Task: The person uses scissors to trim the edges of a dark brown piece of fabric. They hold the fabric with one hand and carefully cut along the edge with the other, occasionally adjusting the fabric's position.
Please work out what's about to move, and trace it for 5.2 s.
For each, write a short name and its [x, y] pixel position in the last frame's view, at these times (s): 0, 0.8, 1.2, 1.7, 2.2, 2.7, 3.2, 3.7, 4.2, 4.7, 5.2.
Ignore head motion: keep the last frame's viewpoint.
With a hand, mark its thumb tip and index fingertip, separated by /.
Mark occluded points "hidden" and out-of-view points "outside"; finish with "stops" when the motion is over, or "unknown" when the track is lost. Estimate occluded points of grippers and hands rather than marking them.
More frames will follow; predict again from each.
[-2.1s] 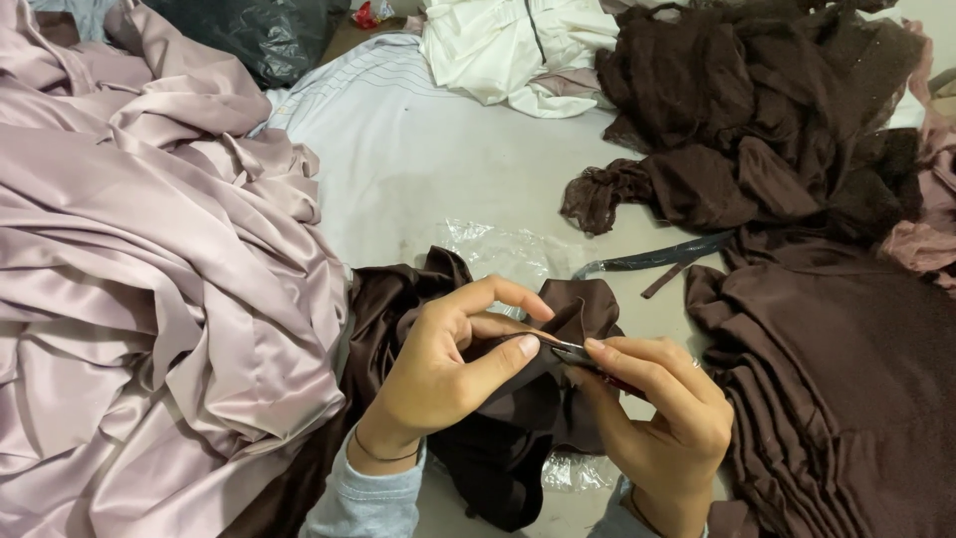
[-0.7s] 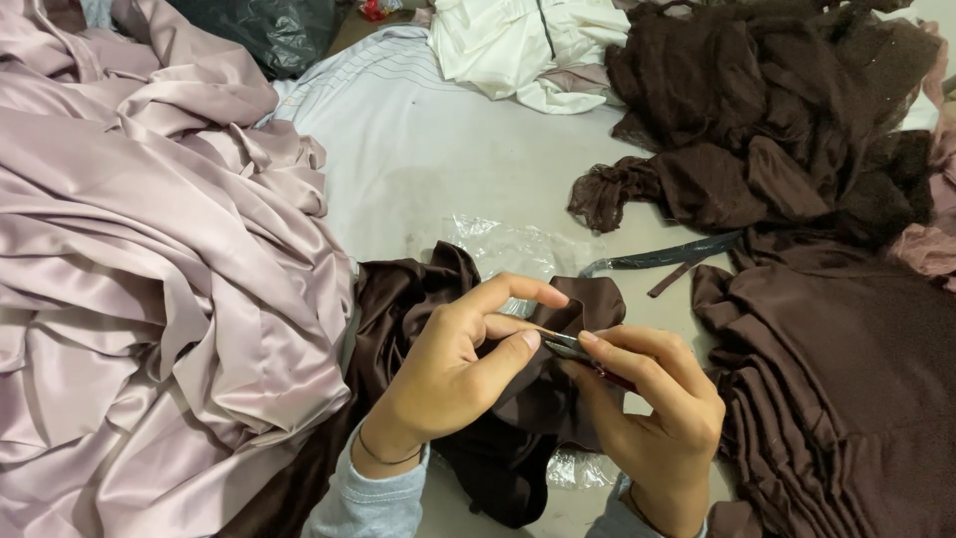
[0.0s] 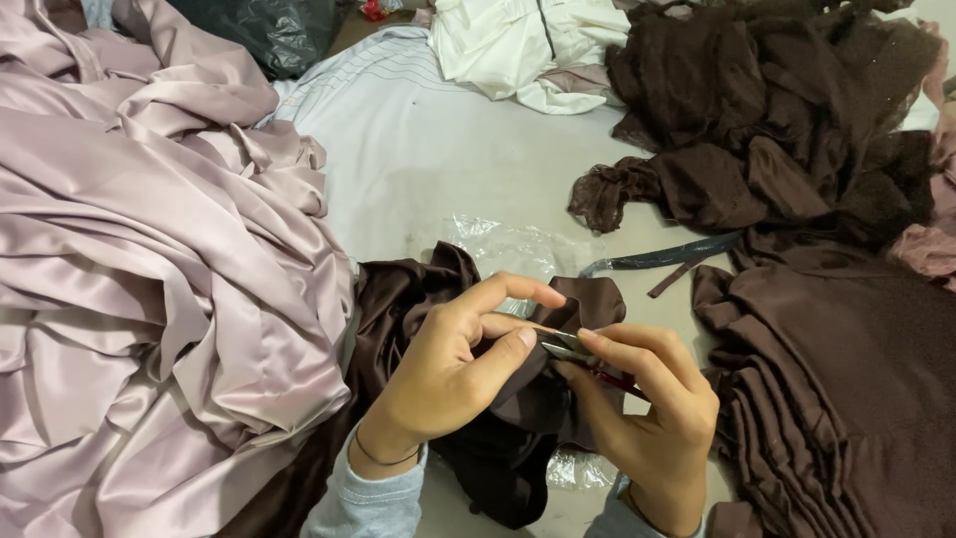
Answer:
dark brown satin garment: [511, 400] [514, 400] [511, 400] [511, 396] [512, 386] [514, 376] [503, 374] [509, 381] [522, 387] stops
red-handled thread snips: [592, 360] [595, 360] [628, 351] [613, 362] [680, 347] [696, 334] [655, 332] [618, 352] [608, 352] [601, 344] [598, 345]
left hand: [530, 334]/[560, 310] [533, 336]/[563, 311] [531, 335]/[560, 304] [526, 325]/[554, 302] [479, 331]/[519, 288] [485, 286]/[470, 324] [527, 295]/[531, 282] [549, 308]/[576, 308] [560, 316]/[591, 310] stops
right hand: [568, 359]/[583, 337] [570, 357]/[581, 343] [599, 344]/[622, 318] [578, 361]/[600, 337] [643, 314]/[645, 314] [661, 307]/[658, 318] [637, 324]/[659, 272] [585, 344]/[615, 326] [581, 343]/[603, 324] [589, 340]/[599, 331] [589, 334]/[598, 330]

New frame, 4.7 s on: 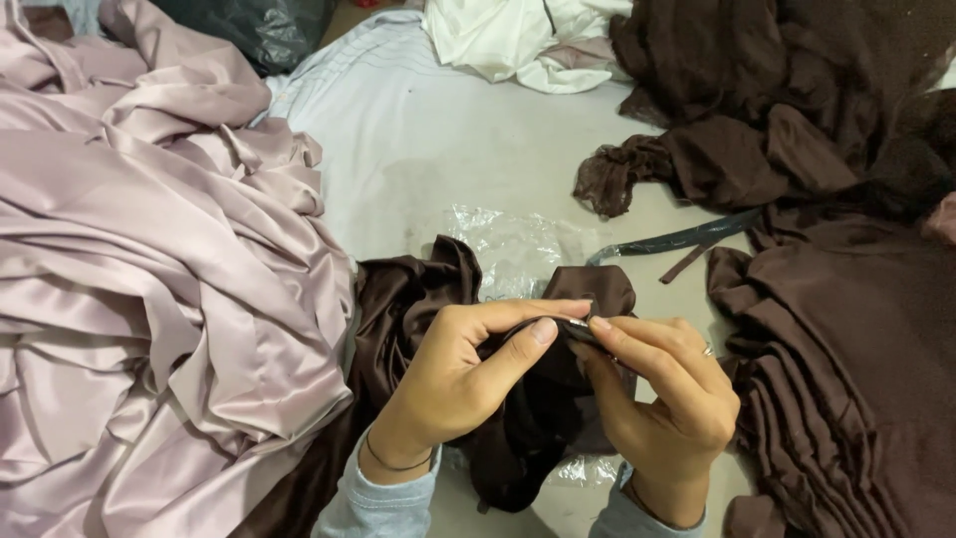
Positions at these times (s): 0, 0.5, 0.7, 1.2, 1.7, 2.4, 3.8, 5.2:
red-handled thread snips: [600, 342] [597, 343] [594, 338] [636, 348] [643, 359] [616, 351] [615, 349] [615, 357]
left hand: [553, 325]/[585, 310] [551, 322]/[589, 311] [533, 318]/[585, 311] [536, 320]/[583, 322] [544, 328]/[585, 331] [562, 335]/[575, 336] [547, 323]/[559, 325] [529, 308]/[481, 340]
right hand: [588, 337]/[597, 329] [588, 332]/[596, 327] [587, 332]/[590, 330] [591, 346]/[622, 294] [615, 326]/[609, 344] [588, 330]/[588, 341] [579, 334]/[578, 331] [579, 349]/[601, 330]

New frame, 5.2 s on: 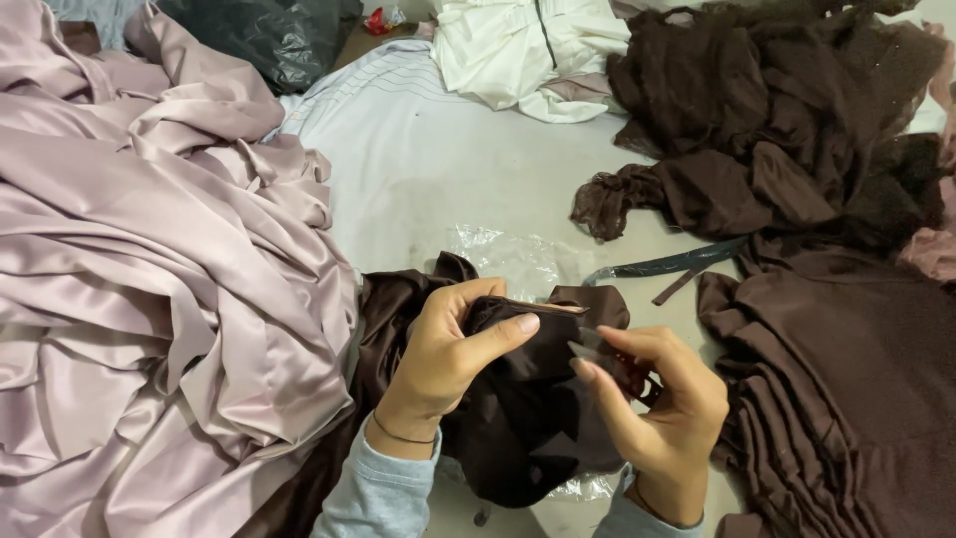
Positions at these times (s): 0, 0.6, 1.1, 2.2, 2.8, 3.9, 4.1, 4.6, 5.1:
red-handled thread snips: [615, 366] [620, 360] [624, 361] [630, 337] [614, 350] [596, 352] [593, 351] [589, 350] [611, 356]
left hand: [536, 316]/[490, 345] [549, 325]/[496, 349] [551, 330]/[514, 355] [536, 312]/[485, 340] [541, 324]/[500, 350] [537, 335]/[486, 361] [534, 333]/[481, 358] stops
right hand: [581, 358]/[602, 340] [589, 349]/[607, 334] [565, 362]/[610, 315] [610, 331]/[619, 274] [584, 342]/[607, 317] [573, 346]/[592, 329] [575, 345]/[589, 332] [574, 344]/[584, 333] [583, 344]/[602, 321]

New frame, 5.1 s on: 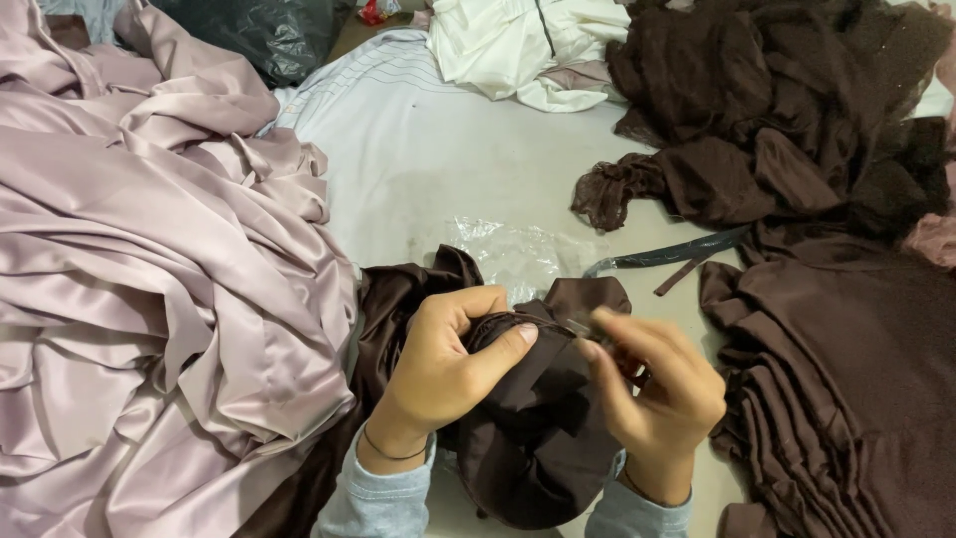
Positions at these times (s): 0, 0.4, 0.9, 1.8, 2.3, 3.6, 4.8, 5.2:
red-handled thread snips: [612, 350] [620, 356] [671, 349] [652, 313] [608, 364] [594, 325] [581, 307] [567, 318]
left hand: [531, 324]/[476, 351] [534, 330]/[482, 354] [539, 330]/[478, 348] [565, 340]/[570, 338] [549, 322]/[547, 319] [523, 292]/[526, 290] stops
right hand: [584, 338]/[603, 314] [560, 365]/[592, 309] [635, 328]/[612, 321] [650, 313]/[626, 264] [585, 354]/[593, 348] [571, 322]/[571, 292] [565, 307]/[566, 287] [546, 315]/[554, 293]

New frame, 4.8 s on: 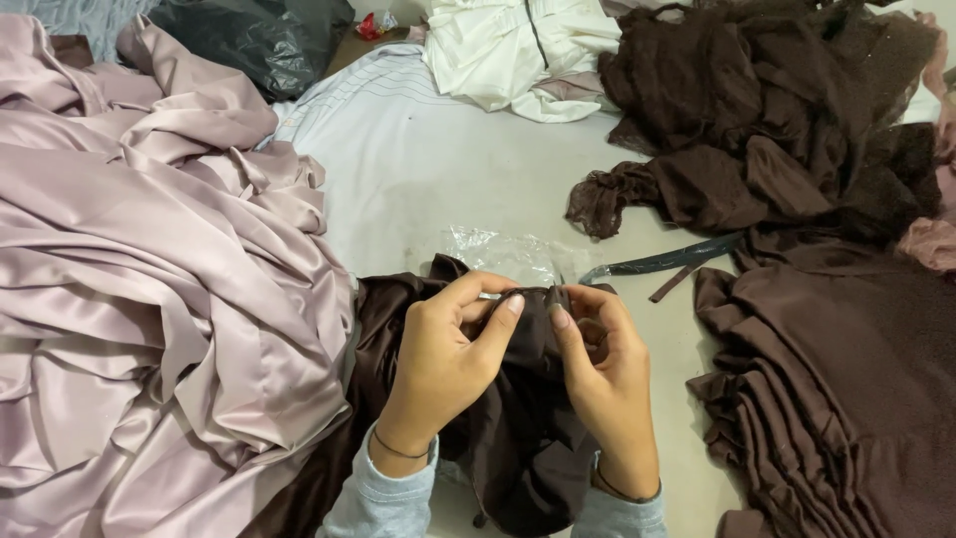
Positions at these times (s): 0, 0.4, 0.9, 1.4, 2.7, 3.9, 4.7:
dark brown satin garment: [511, 400] [506, 403] [509, 401] [509, 398] [508, 433] [507, 425] [508, 437]
red-handled thread snips: [574, 314] [560, 325] [575, 311] [591, 313] [614, 331] [600, 392] [588, 400]
left hand: [519, 301]/[522, 306] [519, 301]/[522, 304] [528, 304]/[539, 297] [522, 300]/[533, 303] [567, 366]/[580, 368] [561, 354]/[566, 360] [569, 371]/[575, 378]
right hand: [558, 314]/[559, 294] [539, 322]/[547, 300] [564, 309]/[568, 292] [584, 311]/[587, 302] [588, 318]/[581, 336] [603, 375]/[569, 384] [577, 401]/[559, 397]

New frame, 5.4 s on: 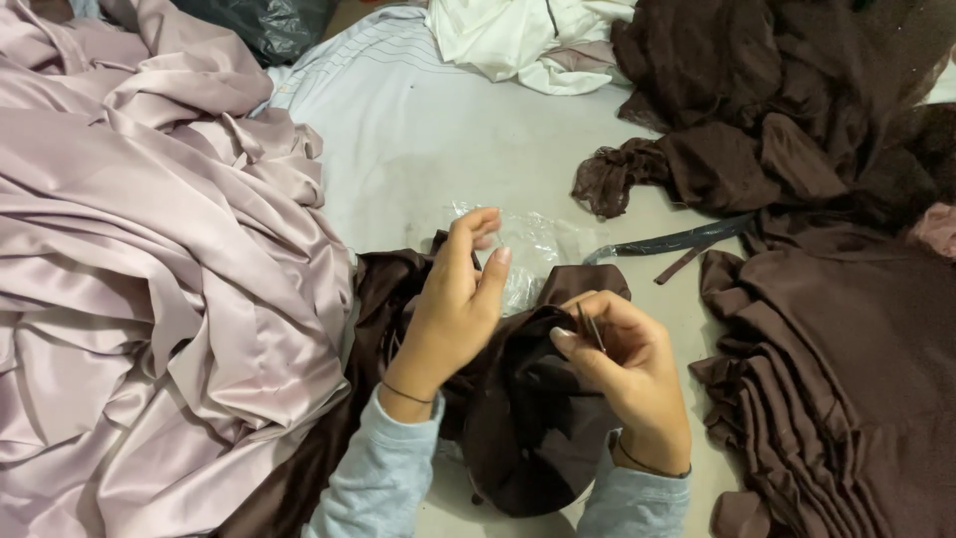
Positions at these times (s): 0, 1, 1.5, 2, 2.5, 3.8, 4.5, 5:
red-handled thread snips: [595, 335] [642, 334] [607, 350] stops
left hand: [503, 253]/[495, 218] [546, 315]/[542, 288] [546, 321]/[545, 296] [548, 323]/[551, 296] [547, 324]/[548, 293] [548, 323]/[550, 297] stops
right hand: [560, 336]/[572, 328] [613, 329]/[627, 270] [570, 353]/[592, 329] [568, 350]/[588, 330] stops

